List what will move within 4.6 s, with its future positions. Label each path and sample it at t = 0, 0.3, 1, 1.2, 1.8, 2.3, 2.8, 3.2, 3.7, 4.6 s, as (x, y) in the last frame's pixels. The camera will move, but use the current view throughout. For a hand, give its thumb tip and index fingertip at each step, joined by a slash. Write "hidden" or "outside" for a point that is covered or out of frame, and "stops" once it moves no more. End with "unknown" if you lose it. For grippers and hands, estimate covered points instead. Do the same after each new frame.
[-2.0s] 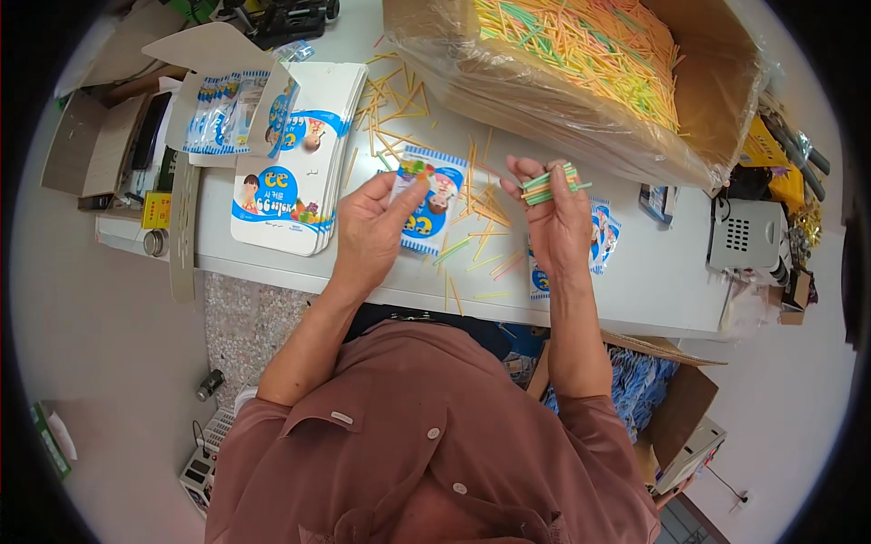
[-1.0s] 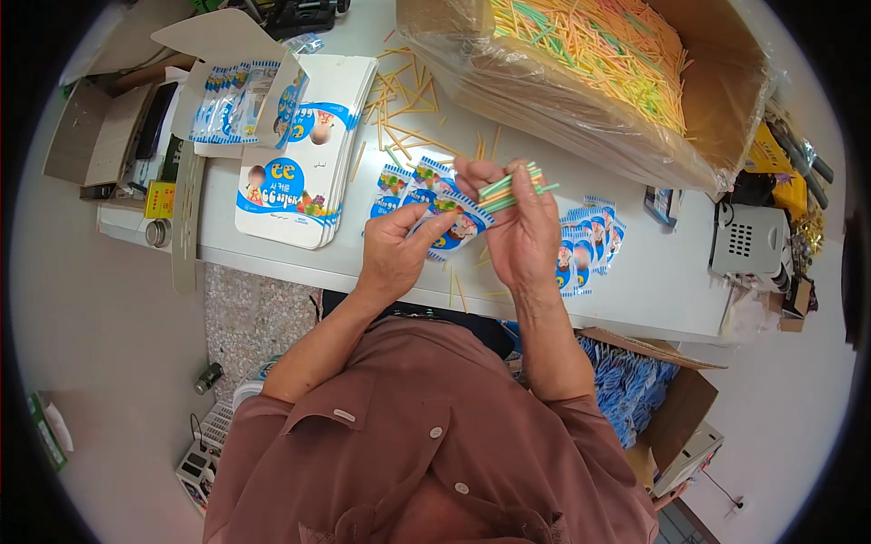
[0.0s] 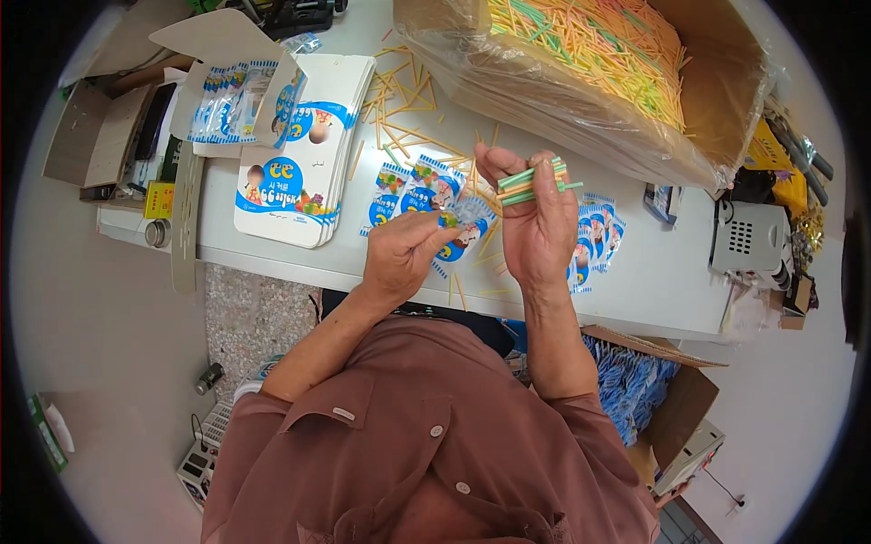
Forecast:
blue and white candy packet: (457, 231) (460, 232) (461, 235) (457, 235) (427, 209) (471, 230) (506, 243) (563, 254) (576, 243) (572, 252)
bunch of mostly green candy straws: (532, 182) (518, 190) (492, 200) (477, 208) (431, 180) (473, 227) (501, 241) hidden hidden hidden
blue and white candy packet: (431, 186) (431, 186) (431, 186) (431, 186) (431, 186) (431, 186) (431, 186) (431, 186) (437, 200) (426, 167)
left hand: (453, 234)/(451, 230) (459, 237)/(460, 230) (457, 237)/(460, 222) (458, 238)/(461, 225) (425, 208)/(429, 192) (464, 244)/(460, 212) (471, 259)/(470, 249) (427, 228)/(411, 213) (423, 208)/(398, 183) (399, 201)/(397, 186)
right hand: (552, 166)/(529, 160) (534, 172)/(512, 166) (489, 190)/(472, 184) (489, 186)/(461, 184) (501, 168)/(510, 164) (493, 240)/(492, 225) (504, 253)/(504, 237) (548, 275)/(563, 258) (563, 247)/(594, 230) (535, 5)/(544, 9)

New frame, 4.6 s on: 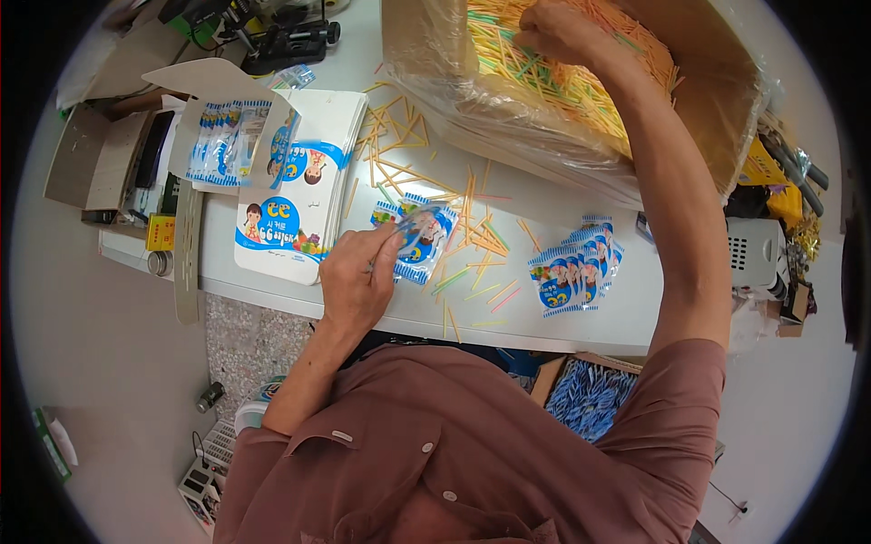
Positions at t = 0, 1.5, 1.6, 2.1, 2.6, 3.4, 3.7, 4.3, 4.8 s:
blue and white candy packet: (416, 234) (393, 199) (395, 208) (418, 228) (404, 232) (435, 253) (452, 272) stops
bunch of green candy straws: hidden (526, 200) (528, 203) (521, 207) (502, 208) (525, 214) (520, 217) (491, 237) (484, 242)
left hand: (395, 240)/(393, 224) (383, 200)/(391, 187) (387, 206)/(393, 190) (410, 218)/(419, 213) (396, 219)/(407, 216) (435, 248)/(441, 254) (446, 266)/(444, 277) (447, 267)/(452, 268) (443, 263)/(451, 260)
right hand: (531, 34)/(540, 38) (520, 201)/(514, 195) (516, 204)/(511, 198) (509, 209)/(509, 201) (501, 213)/(512, 205) (540, 197)/(520, 193) (542, 200)/(517, 193) (503, 222)/(479, 217) (480, 233)/(464, 221)

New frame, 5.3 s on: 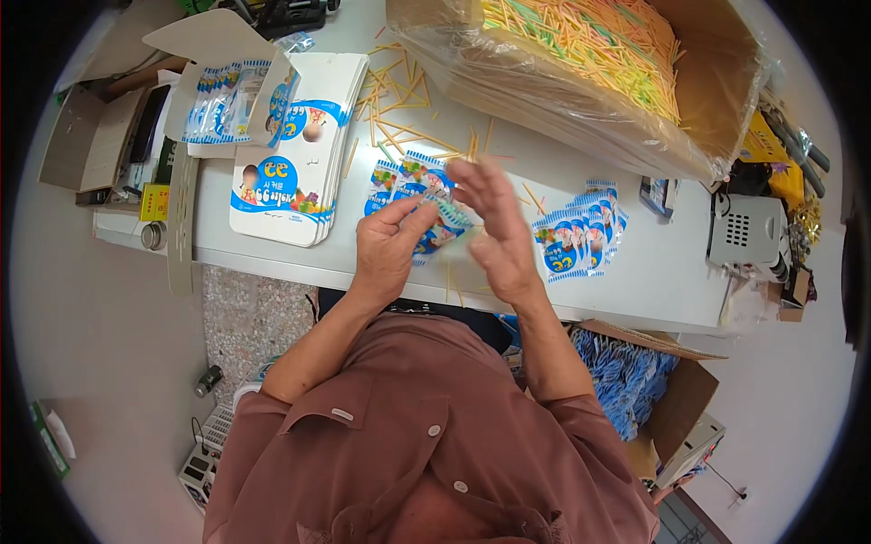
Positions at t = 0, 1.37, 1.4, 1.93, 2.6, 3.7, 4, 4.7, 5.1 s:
blue and white candy packet: (438, 226) (556, 249) stops
blue and white candy packet: (421, 178) (414, 178) (416, 179) (405, 176) (399, 180) (638, 30) (625, 88) (418, 132) (408, 155)
bunch of multicolored candy straws: hidden hidden hidden hidden (534, 10) (576, 110) (552, 173) (558, 156) (529, 166)
left hand: (432, 211)/(441, 203) (397, 197)/(389, 189) (397, 198)/(389, 190) (399, 200)/(389, 192) (394, 198)/(386, 192) (624, 11)/(617, 23) (599, 88)/(587, 91) (402, 140)/(414, 134) (400, 162)/(407, 151)
right hand: (457, 229)/(455, 171) (533, 12)/(550, 14) (527, 11)/(545, 12) (518, 26)/(539, 25) (543, 20)/(552, 19) (583, 69)/(539, 76) (566, 128)/(529, 130) (539, 150)/(532, 150) (516, 160)/(513, 156)

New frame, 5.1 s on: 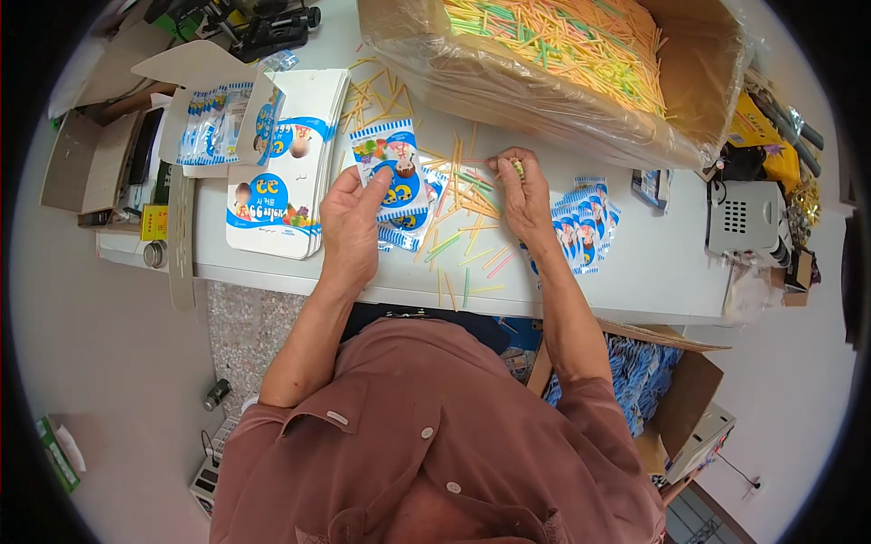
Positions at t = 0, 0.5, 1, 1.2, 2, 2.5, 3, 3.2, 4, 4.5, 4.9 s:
blue and white candy packet: (389, 166) (422, 194) (441, 234) (448, 248) (443, 239) (450, 231) (554, 255) (548, 248) (563, 231) stops
bunch of multicolored candy straws: (517, 167) (517, 184) (520, 178) (507, 184) (468, 203) (460, 225) hidden hidden hidden hidden hidden
left hand: (386, 172)/(393, 161) (425, 183)/(432, 180) (441, 219)/(449, 223) (451, 235)/(455, 244) (454, 234)/(461, 226) (448, 239)/(444, 201) (395, 204)/(374, 185) (425, 221)/(407, 200) (424, 286)/(434, 266) (454, 296)/(467, 285) (450, 273)/(459, 262)
right hand: (504, 163)/(501, 159) (544, 158)/(534, 153) (557, 149)/(540, 141) (548, 154)/(528, 145) (464, 200)/(449, 181) (476, 232)/(481, 217) (569, 252)/(577, 255) (543, 260)/(559, 250) (530, 277)/(526, 257) (506, 273)/(506, 261) (500, 270)/(497, 260)

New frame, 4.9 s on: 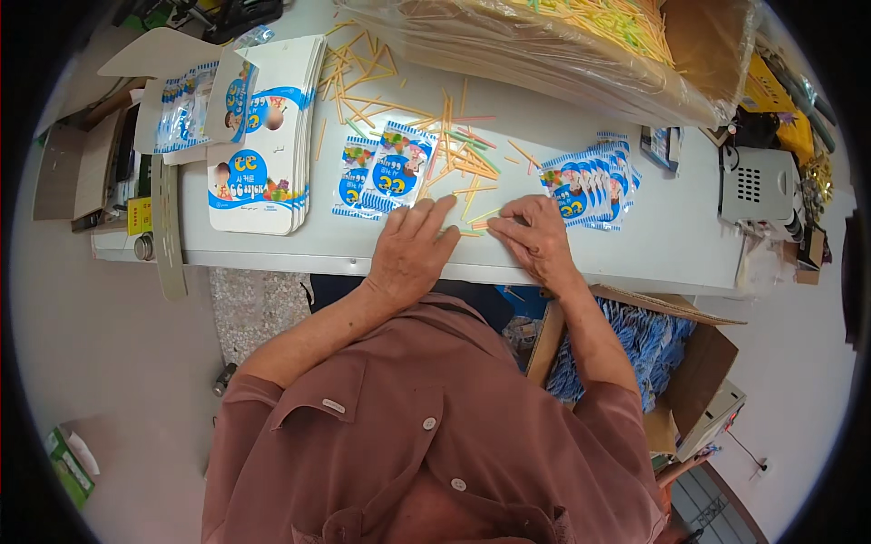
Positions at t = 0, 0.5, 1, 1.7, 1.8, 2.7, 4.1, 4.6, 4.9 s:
bunch of mostly orange and yellow candy straws: (468, 163) (462, 167) (460, 166) (466, 176) (461, 176) (512, 126) (472, 161) (474, 176) (471, 186)
left hand: (444, 240)/(453, 228) (441, 229)/(452, 214) (448, 232)/(459, 221) (456, 201)/(448, 185) (453, 204)/(445, 189) (449, 146)/(424, 107) (451, 194)/(443, 154) (449, 192)/(443, 186) (443, 197)/(443, 189)
right hand: (500, 235)/(496, 225) (475, 198)/(481, 176) (478, 177)/(475, 165) (484, 190)/(465, 135) (482, 186)/(456, 139) (508, 122)/(492, 129) (457, 156)/(456, 152) (451, 175)/(451, 158) (446, 181)/(446, 162)

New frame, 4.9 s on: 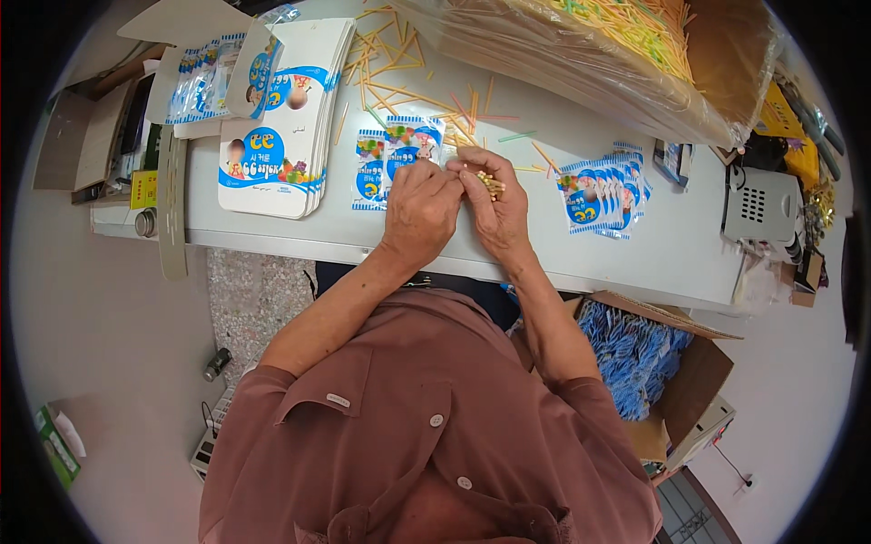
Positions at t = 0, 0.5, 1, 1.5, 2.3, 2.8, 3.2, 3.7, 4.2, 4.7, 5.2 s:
blue and white candy packet: (411, 152) (411, 152) (411, 152) (411, 152) (411, 152) (411, 152) (410, 153) (364, 137) (403, 165) (419, 180) (438, 189)
bunch of mostly orange and yellow candy straws: (490, 184) (505, 165) (498, 168) (546, 177) (513, 174) (582, 199) (530, 191) (535, 192) (554, 185) (517, 170) (481, 169)
left hand: (461, 193)/(462, 184) (476, 185)/(478, 162) (496, 163)/(499, 148) (498, 184)/(491, 165) (428, 115)/(489, 122) (430, 154)/(392, 131) (413, 153)/(382, 150) (374, 145)/(369, 138) (404, 159)/(409, 165) (416, 171)/(420, 171) (432, 185)/(435, 174)
right hand: (466, 176)/(466, 158) (489, 157)/(488, 140) (478, 165)/(483, 137) (547, 160)/(558, 141) (489, 163)/(485, 146) (568, 169)/(557, 162) (516, 175)/(507, 172) (520, 177)/(510, 170) (568, 161)/(547, 158) (547, 141)/(526, 138) (514, 135)/(488, 132)

